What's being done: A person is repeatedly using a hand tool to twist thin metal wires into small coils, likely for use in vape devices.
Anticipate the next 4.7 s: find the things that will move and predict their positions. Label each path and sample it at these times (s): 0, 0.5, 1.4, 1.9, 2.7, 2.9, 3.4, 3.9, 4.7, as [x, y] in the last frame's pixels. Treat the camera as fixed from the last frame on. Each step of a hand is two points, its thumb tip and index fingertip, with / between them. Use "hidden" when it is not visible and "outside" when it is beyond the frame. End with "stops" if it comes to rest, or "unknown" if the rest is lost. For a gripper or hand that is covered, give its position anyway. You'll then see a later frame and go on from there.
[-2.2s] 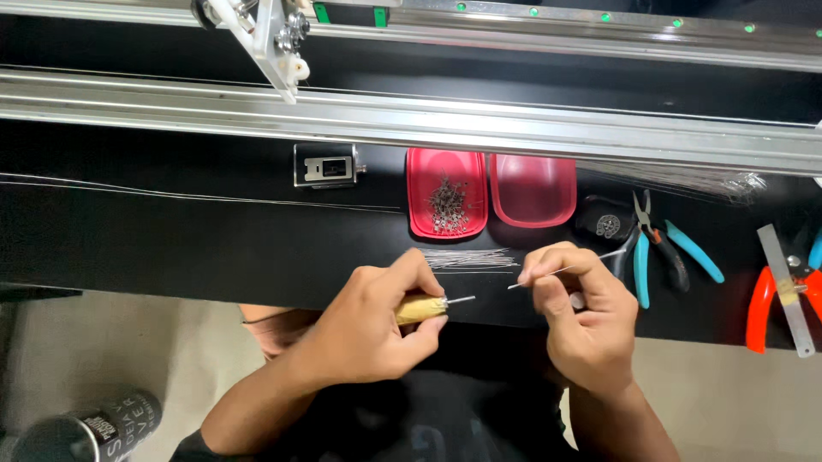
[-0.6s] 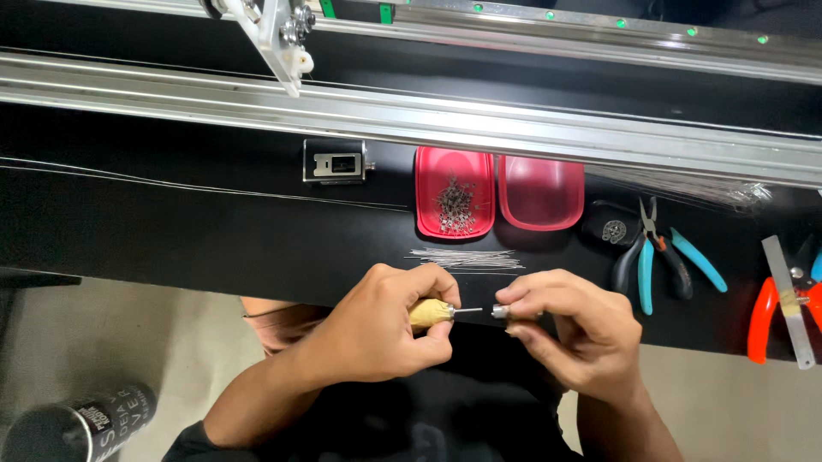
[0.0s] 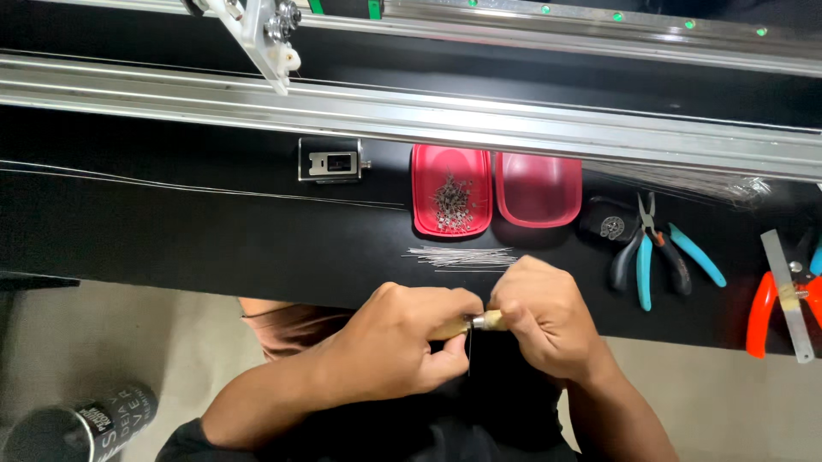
yellow-handled coiling rod: [448, 329] [446, 326] [447, 322] [412, 266] [441, 317] [443, 320] [449, 331] [449, 334] [436, 321]
wooden-handled winder with metal cap: [491, 320] [490, 322] [493, 310] [486, 263] [530, 311] [526, 309] [510, 323] [495, 337] [503, 320]
short thin metal wire: [470, 346] [467, 317] [466, 309] hidden hidden hidden hidden hidden hidden
short thin metal wire: hidden hidden hidden hidden [479, 302] [478, 301] [473, 306] [475, 320] hidden
left hand: [456, 340]/[472, 317] [457, 340]/[469, 312] [447, 329]/[446, 316] [425, 269]/[447, 245] [451, 337]/[448, 310] [455, 341]/[451, 312] [457, 344]/[461, 319] [462, 346]/[469, 322] [445, 334]/[451, 320]
right hand: [506, 305]/[495, 328] [490, 323]/[491, 319] [504, 310]/[504, 323] [488, 270]/[482, 249] [488, 295]/[485, 302] [482, 293]/[479, 304] [474, 294]/[475, 305] [481, 295]/[477, 304] [506, 331]/[504, 322]

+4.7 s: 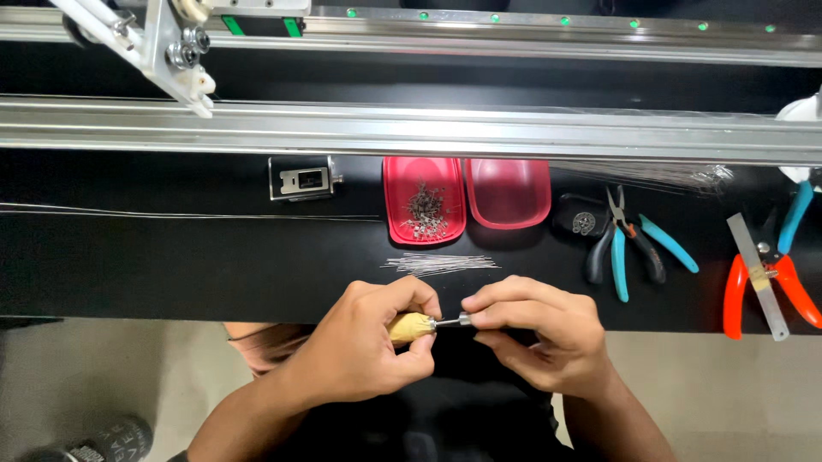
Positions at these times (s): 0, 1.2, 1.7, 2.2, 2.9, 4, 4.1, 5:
yellow-handled coiling rod: [414, 327] [428, 328] [430, 327] [430, 320] [405, 245] [421, 320] [422, 322] [423, 327]
wooden-handled winder with metal cap: [478, 321] [471, 321] [471, 314] [472, 308] [461, 253] [496, 302] [495, 304] [482, 293]
left hand: [424, 339]/[428, 325] [436, 342]/[444, 311] [436, 339]/[450, 326] [429, 325]/[433, 310] [417, 250]/[438, 213] [434, 339]/[432, 316] [435, 342]/[431, 316] [429, 339]/[443, 316]
right hand: [482, 331]/[478, 322] [468, 320]/[472, 321] [481, 315]/[474, 316] [476, 305]/[484, 314] [461, 263]/[458, 249] [464, 292]/[463, 305] [460, 295]/[459, 305] [475, 296]/[470, 288]

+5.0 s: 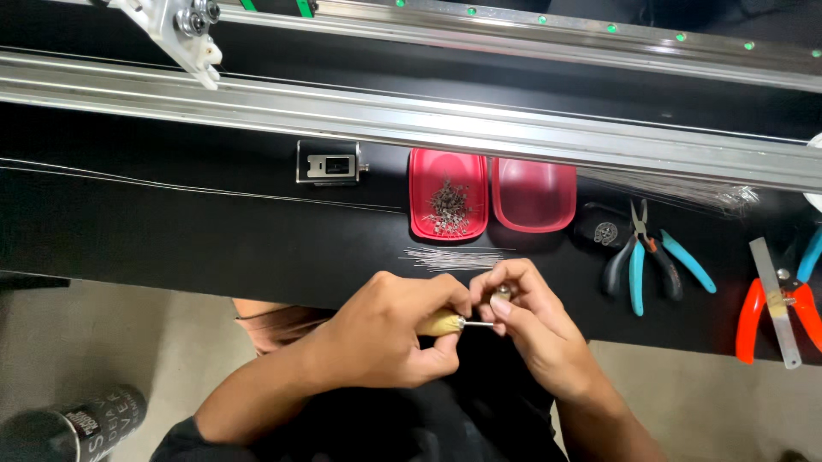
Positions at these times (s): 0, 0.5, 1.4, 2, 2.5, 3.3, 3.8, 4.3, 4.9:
yellow-handled coiling rod: [441, 323] [426, 310] [434, 313] [443, 325] [444, 323] [413, 271] [406, 259] [380, 265] [413, 297]
wooden-handled winder with metal cap: [501, 295] [495, 319] [485, 314] [489, 314] [483, 315] hidden hidden hidden hidden
short thin metal wire: hidden hidden [458, 276] [463, 320] [469, 335] hidden hidden hidden hidden
left hand: [445, 336]/[462, 315] [436, 330]/[440, 314] [449, 336]/[453, 283] [449, 335]/[462, 322] [451, 338]/[460, 298] [427, 275]/[438, 258] [425, 259]/[445, 211] [405, 266]/[415, 220] [432, 310]/[424, 281]
right hand: [494, 297]/[489, 289] [492, 331]/[488, 317] [487, 328]/[488, 308] [495, 321]/[478, 306] [499, 306]/[492, 329] outside outside [482, 268]/[490, 242] [495, 247]/[493, 247]

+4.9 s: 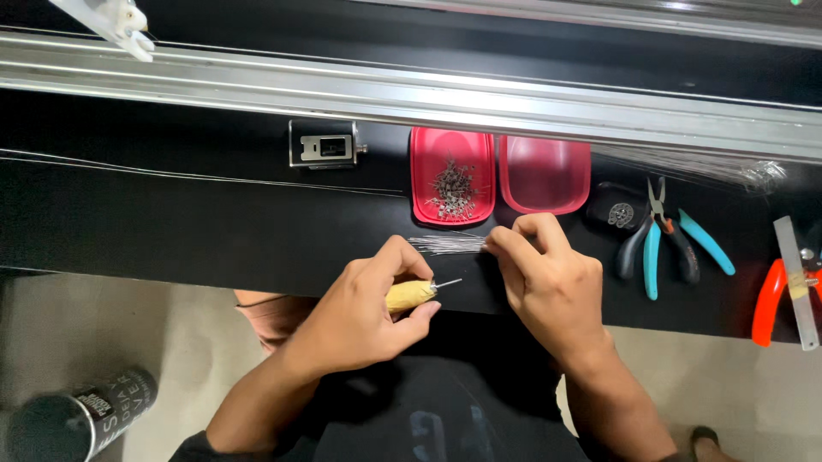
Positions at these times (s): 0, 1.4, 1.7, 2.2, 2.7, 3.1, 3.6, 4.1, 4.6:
yellow-handled coiling rod: [411, 295] [435, 321] [437, 322] [427, 308] [421, 307] [433, 315] [442, 324] [440, 320] [443, 312]
wooden-handled winder with metal cap: hidden [509, 312] [509, 310] [500, 291] [491, 305] [483, 318] [481, 314] [485, 312] [483, 301]
short thin metal wire: hidden [469, 279] [470, 280] [460, 287] [459, 283] [459, 280] [465, 348] [461, 304] [467, 315]
left hand: [431, 308]/[422, 279] [450, 339]/[446, 308] [450, 339]/[443, 309] [439, 321]/[446, 301] [431, 323]/[435, 307] [443, 332]/[446, 290] [447, 336]/[464, 310] [449, 332]/[454, 300] [439, 319]/[440, 303]
right hand: [495, 241]/[493, 241] [461, 304]/[463, 313] [463, 305]/[464, 313] [488, 292]/[482, 289] [492, 314]/[490, 305] [485, 328]/[479, 303] [491, 304]/[484, 318] [486, 308]/[486, 313] [498, 289]/[504, 319]

